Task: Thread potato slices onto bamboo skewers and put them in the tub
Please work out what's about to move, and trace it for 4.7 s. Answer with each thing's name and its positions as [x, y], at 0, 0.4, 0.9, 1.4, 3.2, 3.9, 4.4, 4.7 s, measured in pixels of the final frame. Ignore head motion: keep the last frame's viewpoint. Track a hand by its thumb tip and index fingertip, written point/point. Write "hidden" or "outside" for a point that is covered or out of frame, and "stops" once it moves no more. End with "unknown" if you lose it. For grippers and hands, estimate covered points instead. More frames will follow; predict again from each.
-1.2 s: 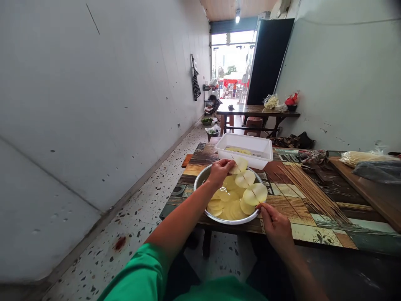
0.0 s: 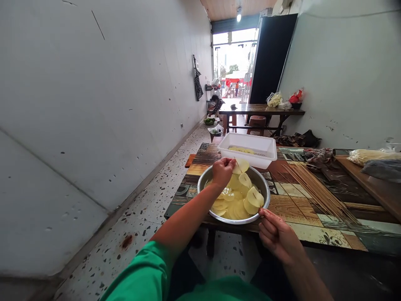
bamboo skewer with three potato slices: [247, 182] [250, 182] [258, 172] [256, 144] [244, 151] stops
bamboo skewer: hidden hidden hidden hidden hidden [294, 205] [254, 199] [253, 197]
round potato slice: hidden hidden hidden hidden [241, 186] [240, 181] [240, 168] [241, 167]
right hand: [264, 211]/[259, 215] [265, 211]/[259, 214] [278, 199]/[270, 196] [261, 150]/[264, 150] unknown

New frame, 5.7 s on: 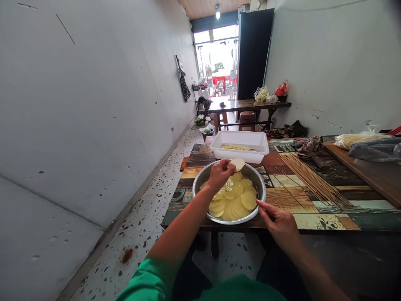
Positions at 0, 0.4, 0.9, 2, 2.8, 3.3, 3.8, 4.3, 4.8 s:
bamboo skewer: [251, 189] [249, 191] [250, 195] [252, 192] [256, 192] [254, 193] [254, 187] [251, 180] [259, 181]
round potato slice: [237, 165] [234, 166] [235, 170] [235, 166] [240, 168] [242, 170] [249, 172] [253, 179] [261, 184]
left hand: [238, 167]/[234, 165] [236, 165]/[230, 165] [238, 169]/[233, 167] [239, 167]/[232, 168] [239, 168]/[237, 167] [243, 170]/[239, 170] [250, 172]/[244, 174] [251, 178]/[246, 180] [235, 188]/[240, 183]
right hand: [258, 209]/[253, 203] [260, 208]/[253, 210] [261, 213]/[256, 214] [268, 211]/[262, 212] [272, 211]/[268, 217] [266, 212]/[262, 216] [263, 206]/[258, 208] [262, 201]/[258, 204] [269, 203]/[264, 204]

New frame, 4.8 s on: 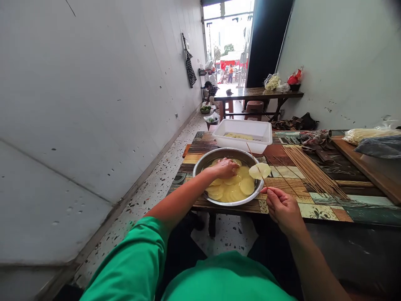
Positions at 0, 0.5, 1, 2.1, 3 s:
bamboo skewer: [258, 168] [257, 170] [256, 172] [248, 175] [251, 173]
round potato slice: [259, 171] [259, 175] [258, 176] [250, 179] [254, 179]
thick potato slice: hidden [236, 172] [233, 169] [233, 147] [223, 144]
left hand: [234, 175]/[239, 170] [237, 166]/[233, 165] [229, 168]/[229, 163] [228, 148]/[224, 150] [218, 142]/[216, 142]
right hand: [265, 189]/[260, 190] [265, 192]/[260, 194] [264, 194]/[260, 196] [259, 195]/[256, 199] [263, 196]/[257, 199]

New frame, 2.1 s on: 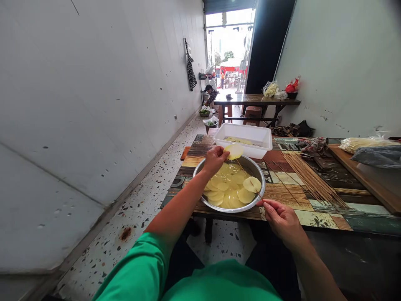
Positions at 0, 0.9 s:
thick potato slice: [234, 151] [224, 148]
left hand: [229, 153]/[225, 154] [219, 146]/[218, 146]

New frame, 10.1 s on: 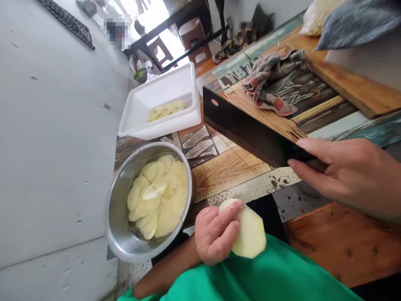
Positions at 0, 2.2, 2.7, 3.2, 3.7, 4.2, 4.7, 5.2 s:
bamboo skewer: hidden [164, 188] [164, 188] [164, 188] [147, 175] [151, 207] [152, 202] [153, 203]
round potato slice: [154, 191] [154, 191] [154, 191] [154, 191] [152, 174] [163, 206] [164, 203] [165, 202]
thick potato slice: hidden hidden outside outside [39, 208] [97, 179] [95, 183] [94, 182]
dark cleaver: [251, 130] hidden hidden hidden [277, 122] stops

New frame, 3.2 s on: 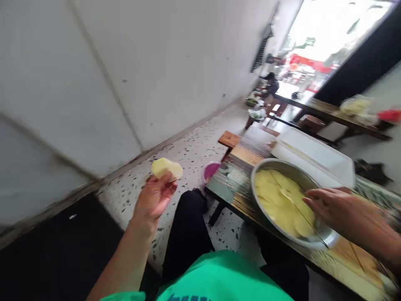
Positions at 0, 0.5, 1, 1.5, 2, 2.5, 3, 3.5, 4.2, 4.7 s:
bamboo skewer: [300, 211] [309, 191] [327, 221] [323, 217] [322, 218] [327, 219] [319, 214] [322, 214] [338, 228] [337, 230]
round potato slice: [288, 196] [308, 193] [325, 226] [320, 223] [320, 223] [324, 226] [318, 223] [322, 228] [341, 243] [341, 246]
thick potato slice: [167, 169] [293, 157] [309, 171] [311, 173] [311, 172] [311, 176] [310, 177] [318, 179] [333, 190] [340, 188]
left hand: [176, 173]/[169, 169] [303, 157]/[290, 151] [314, 175]/[300, 168] [311, 176]/[303, 171] [310, 176]/[303, 171] [313, 180]/[304, 176] [314, 180]/[303, 175] [320, 183]/[310, 174] [332, 192]/[326, 186] [348, 191]/[330, 182]

